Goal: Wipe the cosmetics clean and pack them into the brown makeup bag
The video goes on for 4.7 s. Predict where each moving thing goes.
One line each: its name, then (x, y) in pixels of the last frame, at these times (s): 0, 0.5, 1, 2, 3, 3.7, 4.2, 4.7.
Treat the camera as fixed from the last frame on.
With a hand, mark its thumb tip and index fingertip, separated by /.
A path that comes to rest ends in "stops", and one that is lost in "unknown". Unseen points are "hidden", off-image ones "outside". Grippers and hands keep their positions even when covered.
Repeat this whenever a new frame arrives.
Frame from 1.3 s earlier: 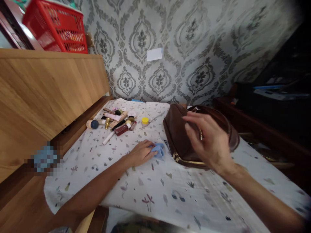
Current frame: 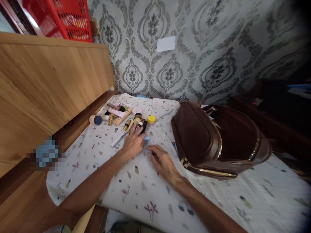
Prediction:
light blue cloth: (146, 138) (134, 130) (138, 131) (108, 125) (108, 114) (133, 148) (139, 155) (135, 158)
beige foundation bottle with black cap: hidden hidden hidden hidden hidden (147, 149) (149, 156) (146, 156)
dark red bottle with white cap: (135, 128) (142, 129) (145, 134) stops
small black tube: (144, 126) (151, 132) stops
pale pink tube: (117, 113) (117, 113) (117, 113) (111, 115) (118, 120) stops
shiny gold tube: (111, 119) (111, 119) (111, 119) hidden (107, 124) stops
left hand: (142, 140)/(147, 135) (129, 122)/(131, 120) (135, 127)/(138, 124) (103, 118)/(106, 115) (115, 109)/(113, 104) (146, 136)/(143, 135) (151, 146)/(150, 138) (145, 136)/(139, 146)
right hand: (151, 154)/(144, 151) (154, 153)/(148, 150) (154, 152)/(148, 151) (153, 152)/(147, 152) (154, 152)/(148, 151) (149, 154)/(148, 142) (147, 156)/(147, 144) (144, 164)/(142, 150)

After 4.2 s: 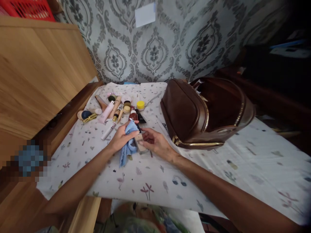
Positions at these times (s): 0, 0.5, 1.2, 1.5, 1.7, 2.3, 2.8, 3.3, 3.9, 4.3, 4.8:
light blue cloth: (129, 142) (126, 146) (127, 147) (126, 139) (127, 140) (138, 133) (149, 145) (146, 142) (142, 134) (155, 150) (150, 148)
beige foundation bottle with black cap: (139, 141) (137, 142) (139, 143) (139, 137) (139, 136) (144, 139) (145, 130) (144, 129) (146, 141) (147, 131) (151, 129)
left hand: (140, 131)/(139, 123) (132, 122)/(129, 134) (134, 123)/(132, 134) (123, 118)/(126, 122) (126, 121)/(125, 122) (136, 133)/(141, 130) (144, 145)/(152, 143) (141, 140)/(149, 138) (137, 134)/(143, 129) (150, 152)/(157, 146) (134, 148)/(152, 143)
right hand: (138, 142)/(137, 130) (136, 150)/(133, 137) (137, 149)/(132, 138) (137, 146)/(135, 133) (136, 145)/(135, 135) (146, 130)/(140, 135) (147, 129)/(145, 130) (146, 130)/(146, 133) (145, 131)/(144, 137) (148, 127)/(148, 132) (152, 124)/(150, 129)

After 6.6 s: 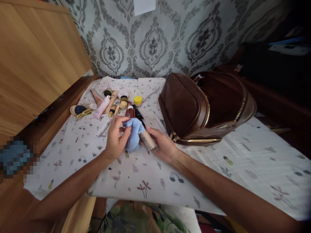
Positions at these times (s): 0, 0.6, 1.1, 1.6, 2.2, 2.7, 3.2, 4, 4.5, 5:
light blue cloth: (134, 133) (148, 149) (141, 144) (132, 141) (143, 143) (173, 129) (199, 120) (192, 121) (191, 119) (191, 118)
beige foundation bottle with black cap: (147, 138) (151, 125) (150, 121) (150, 121) (183, 124) (254, 92) (298, 73) (216, 99) (214, 98) (213, 99)
left hand: (129, 125)/(130, 120) (149, 145)/(147, 133) (142, 135)/(143, 127) (136, 131)/(139, 130) (152, 131)/(155, 131) (183, 94)/(188, 122) (186, 112)/(210, 102) (178, 114)/(203, 103) stops
right hand: (142, 124)/(141, 132) (152, 117)/(148, 122) (150, 120)/(155, 119) (152, 120)/(153, 118) (189, 132)/(185, 114) (271, 102)/(265, 81) (274, 86)/(293, 67) (216, 103)/(212, 98) (218, 96)/(214, 97) (217, 102)/(208, 95)

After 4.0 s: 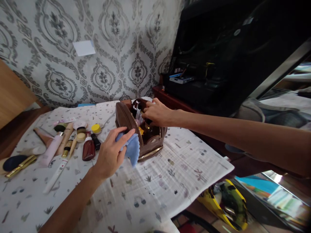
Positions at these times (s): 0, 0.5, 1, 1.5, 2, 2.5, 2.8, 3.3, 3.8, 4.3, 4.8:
right hand: (149, 122)/(147, 119) (149, 117)/(148, 118) (150, 121)/(145, 116) (144, 124)/(145, 124) (147, 125)/(142, 124) (144, 123)/(141, 125) (155, 132)/(151, 133) (154, 134)/(149, 134) (147, 138)/(145, 136) (136, 118)/(134, 117) (138, 117)/(137, 113)

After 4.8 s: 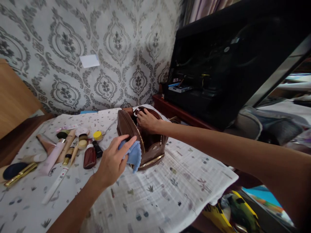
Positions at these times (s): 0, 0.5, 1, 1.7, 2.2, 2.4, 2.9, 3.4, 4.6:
right hand: (139, 124)/(138, 121) (138, 125)/(135, 118) (139, 124)/(137, 119) (139, 127)/(137, 120) (146, 126)/(143, 124) (146, 125)/(144, 123) (140, 129)/(141, 130) (137, 137)/(139, 139) (163, 157)/(151, 153)

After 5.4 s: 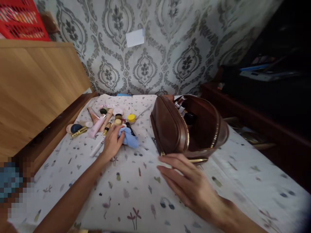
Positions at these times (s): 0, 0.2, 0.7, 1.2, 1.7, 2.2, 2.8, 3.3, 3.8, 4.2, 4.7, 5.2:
light blue cloth: (129, 138) (131, 140) (127, 141) (132, 142) (132, 154) (125, 151) (127, 147) (118, 148) (116, 151) (126, 146) (116, 151) (129, 142)
dark red bottle with white cap: (124, 132) (125, 131) (125, 129) (125, 153) (129, 151) (133, 149) (131, 154) (128, 152) (129, 151) (131, 151) (131, 147) (135, 147)
left hand: (122, 132)/(125, 126) (126, 134)/(123, 126) (130, 137)/(124, 125) (130, 135)/(132, 134) (133, 156)/(135, 146) (126, 150)/(127, 144) (131, 152)/(135, 144) (123, 159)/(124, 151) (127, 147)/(125, 148) (128, 162)/(132, 145) (125, 147)/(122, 147) (136, 149)/(137, 140)
right hand: (166, 172)/(156, 171) (136, 164)/(133, 163) (137, 150)/(135, 141) (137, 145)/(138, 136) (143, 142)/(135, 142) (134, 150)/(134, 148) (131, 157)/(131, 152) (134, 152)/(135, 149) (135, 151)/(135, 145) (135, 149)/(136, 146) (137, 148)/(137, 145) (137, 148)/(139, 149)

